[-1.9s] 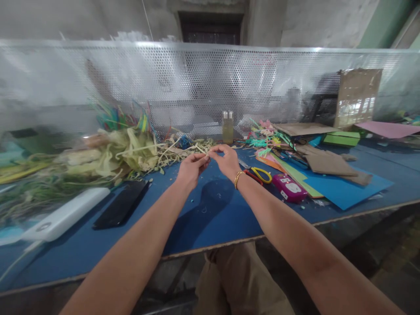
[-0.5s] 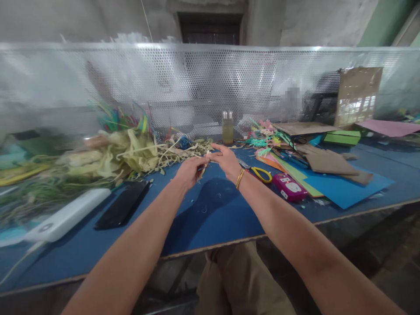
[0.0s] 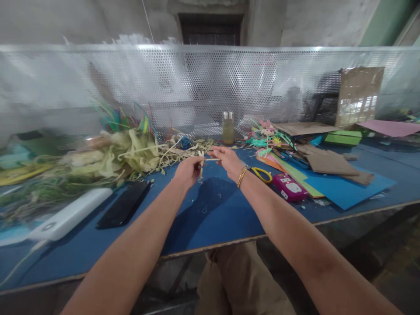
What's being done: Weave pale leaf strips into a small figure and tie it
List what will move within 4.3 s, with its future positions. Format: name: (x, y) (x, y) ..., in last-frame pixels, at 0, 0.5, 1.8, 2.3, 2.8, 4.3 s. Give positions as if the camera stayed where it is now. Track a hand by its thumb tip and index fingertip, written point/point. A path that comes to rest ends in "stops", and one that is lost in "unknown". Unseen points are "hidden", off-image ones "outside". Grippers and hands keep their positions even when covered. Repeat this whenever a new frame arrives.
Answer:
left hand: (205, 158)/(201, 160) (203, 153)/(202, 155) (206, 159)/(203, 163) (207, 160)/(204, 164) (206, 161)/(203, 163) (196, 157)/(191, 158)
right hand: (214, 153)/(211, 150) (207, 155)/(209, 157) (204, 161)/(206, 165) (206, 162)/(207, 167) (204, 166)/(204, 169) (204, 167)/(204, 166)

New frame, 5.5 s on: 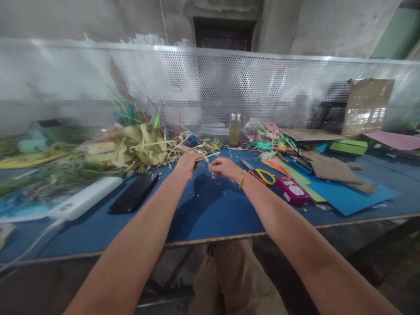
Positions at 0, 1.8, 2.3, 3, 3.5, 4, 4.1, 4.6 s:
right hand: (209, 170)/(212, 169) (209, 162)/(211, 165) (212, 159)/(212, 161) (211, 164)/(214, 161) (210, 167)/(212, 161) (212, 163)/(214, 158) (211, 164)/(214, 158) (213, 160)/(218, 155)

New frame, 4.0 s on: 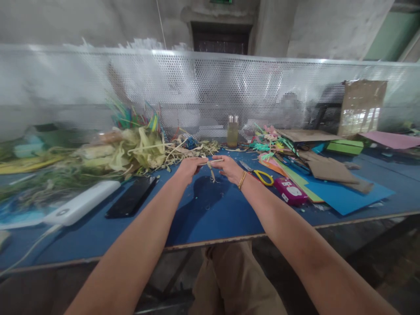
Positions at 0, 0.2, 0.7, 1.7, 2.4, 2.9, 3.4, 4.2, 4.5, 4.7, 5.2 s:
small woven leaf figure: (211, 168) (212, 171) (213, 163) (214, 175) (218, 178) stops
right hand: (210, 165)/(212, 160) (209, 166)/(212, 161) (211, 162)/(216, 157) (212, 171)/(214, 169) (220, 159)/(221, 159) (217, 161)/(217, 163) (218, 155)/(217, 157) (217, 151)/(217, 158) (218, 149)/(221, 154) (217, 149)/(221, 157) (217, 152)/(218, 153)

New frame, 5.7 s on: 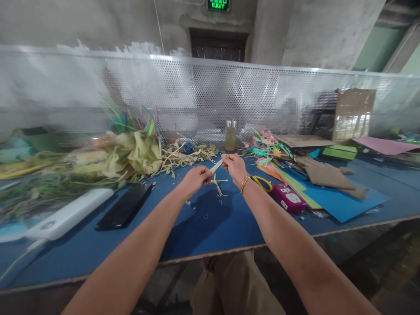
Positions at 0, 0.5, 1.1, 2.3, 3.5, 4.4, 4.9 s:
narrow pale leaf strip: (211, 171) (202, 167) (197, 173) (207, 177) (201, 178) (193, 145) (198, 149)
left hand: (213, 173)/(212, 178) (204, 168)/(205, 172) (204, 167)/(205, 166) (211, 173)/(209, 173) (212, 173)/(210, 177) (169, 153)/(171, 155) unknown
right hand: (221, 155)/(223, 164) (227, 158)/(226, 162) (215, 160)/(216, 164) (213, 164)/(217, 168) (212, 168)/(212, 167) (215, 157)/(214, 152) (216, 162)/(216, 157)

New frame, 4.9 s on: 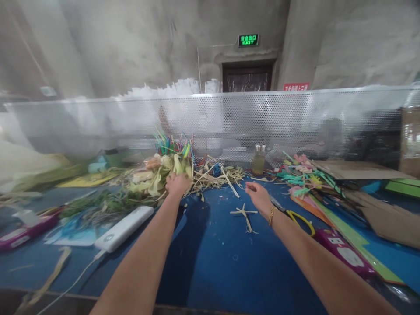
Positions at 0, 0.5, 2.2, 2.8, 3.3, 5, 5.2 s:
wide pale corn husk: hidden (198, 156) (222, 172) (242, 188) (243, 178) (233, 193) (239, 188)
red and yellow scissors: (295, 219) (295, 219) (295, 219) (295, 219) (295, 219) (302, 224) (307, 228)
right hand: (246, 189)/(245, 184) (248, 189)/(246, 186) (220, 161)/(222, 163) (249, 184)/(250, 185) (253, 192)/(258, 191) (286, 216)/(293, 211) unknown

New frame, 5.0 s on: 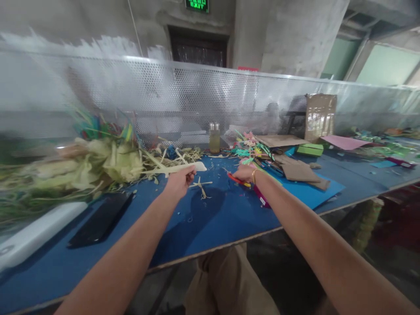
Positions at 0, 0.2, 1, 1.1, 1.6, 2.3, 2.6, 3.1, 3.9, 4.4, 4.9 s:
wide pale corn husk: (184, 168) (189, 162) (209, 155) (212, 157) (213, 159) (188, 168) (186, 170) (193, 168) (194, 161) (189, 163) (190, 159)
red and yellow scissors: (238, 179) (239, 179) (251, 179) (253, 179) (251, 177) (229, 183) (229, 187) stops
left hand: (196, 167)/(194, 167) (201, 160)/(199, 164) (223, 151)/(223, 160) (226, 153)/(226, 163) (228, 157)/(227, 164) (208, 175)/(203, 169) (204, 182)/(201, 172) (198, 180)/(192, 177) (193, 181)/(193, 179) (194, 172)/(194, 172) (192, 174)/(193, 169)

